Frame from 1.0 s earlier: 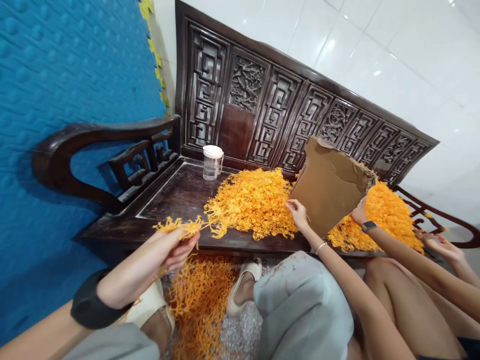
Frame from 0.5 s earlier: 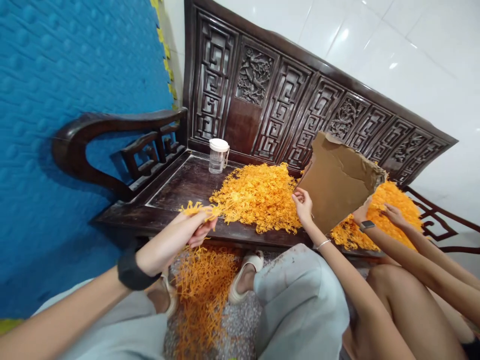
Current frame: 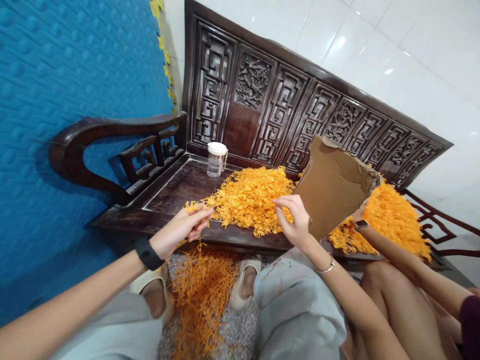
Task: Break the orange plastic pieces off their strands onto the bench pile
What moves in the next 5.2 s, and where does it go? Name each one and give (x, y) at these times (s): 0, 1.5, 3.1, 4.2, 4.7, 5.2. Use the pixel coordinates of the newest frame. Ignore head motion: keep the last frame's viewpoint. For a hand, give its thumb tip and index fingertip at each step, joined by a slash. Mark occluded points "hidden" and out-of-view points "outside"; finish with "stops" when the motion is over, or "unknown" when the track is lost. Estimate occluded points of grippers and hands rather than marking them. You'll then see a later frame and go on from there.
orange plastic branched strand: (197, 212) (206, 235) hidden (221, 237) (224, 231) (218, 229)
left hand: (217, 211)/(208, 220) (234, 238)/(210, 249) unknown
right hand: (277, 211)/(270, 204) (249, 253)/(259, 257) (276, 236)/(276, 247) (292, 198)/(290, 199) (293, 199)/(292, 200) (293, 196)/(293, 196)

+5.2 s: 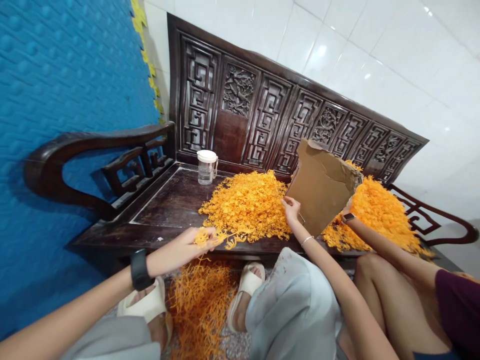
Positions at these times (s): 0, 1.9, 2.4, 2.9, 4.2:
orange plastic branched strand: (206, 237) (196, 301) (181, 279) (166, 259) (188, 251)
left hand: (224, 241)/(213, 250) (219, 300)/(195, 316) unknown
right hand: (284, 198)/(284, 198) (244, 294)/(252, 289) (273, 226)/(273, 226) (266, 208)/(269, 203) (240, 185)/(235, 186)

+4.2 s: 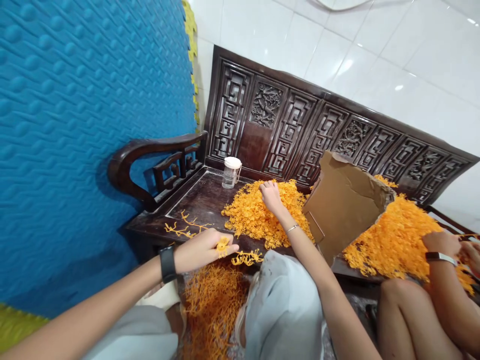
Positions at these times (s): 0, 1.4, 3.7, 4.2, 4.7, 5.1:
orange plastic branched strand: (221, 245) (243, 230) outside (205, 312) (232, 227) (232, 227)
left hand: (240, 247)/(219, 253) (257, 223)/(254, 229) outside (239, 302)/(236, 310) (253, 221)/(247, 223) (242, 228)/(240, 236)
right hand: (263, 191)/(258, 192) (261, 217)/(262, 219) outside (287, 319)/(273, 269) (261, 218)/(260, 219) (245, 239)/(243, 218)

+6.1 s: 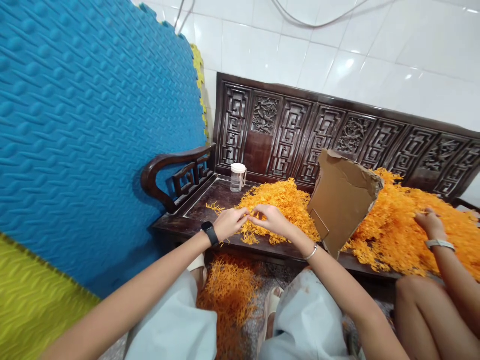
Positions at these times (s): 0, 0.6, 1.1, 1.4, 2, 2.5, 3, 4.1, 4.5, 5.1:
orange plastic branched strand: (237, 218) (239, 216) (218, 222) (223, 223) (212, 222) (188, 222) (191, 218) (240, 234) (243, 234) (244, 231)
left hand: (248, 216)/(249, 219) (248, 212)/(249, 212) (236, 205)/(235, 210) (238, 209)/(237, 214) (226, 214)/(222, 213) (206, 218)/(197, 220) (206, 212)/(202, 210) (252, 213)/(248, 215) (259, 222)/(258, 220) (256, 220)/(253, 224)
right hand: (251, 219)/(254, 220) (253, 207)/(257, 212) (286, 193)/(286, 195) (277, 196)/(274, 191) (255, 197)/(256, 198) (251, 196)/(249, 196) (254, 199)/(251, 199) (270, 191)/(260, 198) (263, 207)/(260, 204) (255, 218)/(254, 217)

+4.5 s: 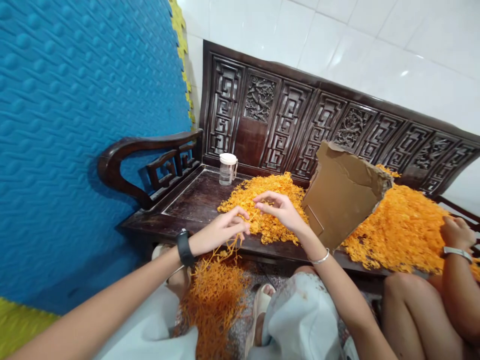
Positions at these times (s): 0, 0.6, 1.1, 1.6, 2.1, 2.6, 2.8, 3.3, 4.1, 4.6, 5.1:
orange plastic branched strand: (231, 240) (233, 235) (237, 238) (239, 247) (238, 243) (225, 235) (227, 233) (232, 232) (230, 233) (238, 235) (240, 237)
left hand: (251, 226)/(250, 222) (247, 222)/(244, 226) (248, 225)/(238, 233) (257, 235)/(246, 249) (251, 226)/(240, 237) (246, 213)/(238, 222) (243, 210)/(237, 216) (243, 209)/(240, 211) (247, 214)/(243, 218) (248, 211)/(242, 217) (249, 215)/(239, 220)
right hand: (257, 207)/(253, 203) (246, 220)/(245, 219) (247, 227)/(242, 226) (259, 237)/(259, 238) (296, 190)/(294, 188) (302, 199)/(304, 199) (297, 200)/(299, 199) (294, 196)/(295, 195) (242, 228)/(245, 233) (247, 226)/(244, 230) (247, 231)/(247, 234)

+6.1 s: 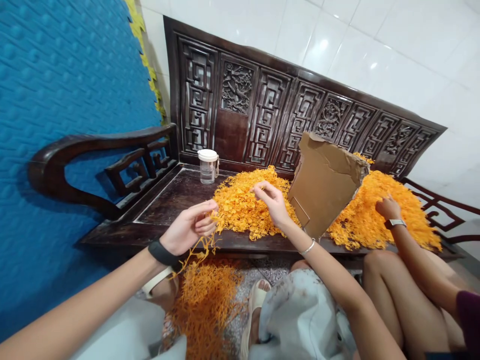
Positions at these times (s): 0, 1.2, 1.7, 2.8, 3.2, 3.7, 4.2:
orange plastic branched strand: (204, 242) (208, 244) (207, 245) (224, 247) (226, 247) (221, 256) (215, 247)
left hand: (218, 206)/(210, 214) (228, 213)/(225, 217) (235, 216)/(232, 223) (234, 217)/(228, 225) (231, 220)/(220, 231) (214, 211)/(202, 224) (221, 213)/(209, 224)
right hand: (256, 190)/(254, 194) (292, 186)/(288, 183) (237, 247)/(233, 241) (233, 224)/(240, 232) (235, 231)/(238, 241) (264, 207)/(257, 216) (284, 189)/(282, 195)

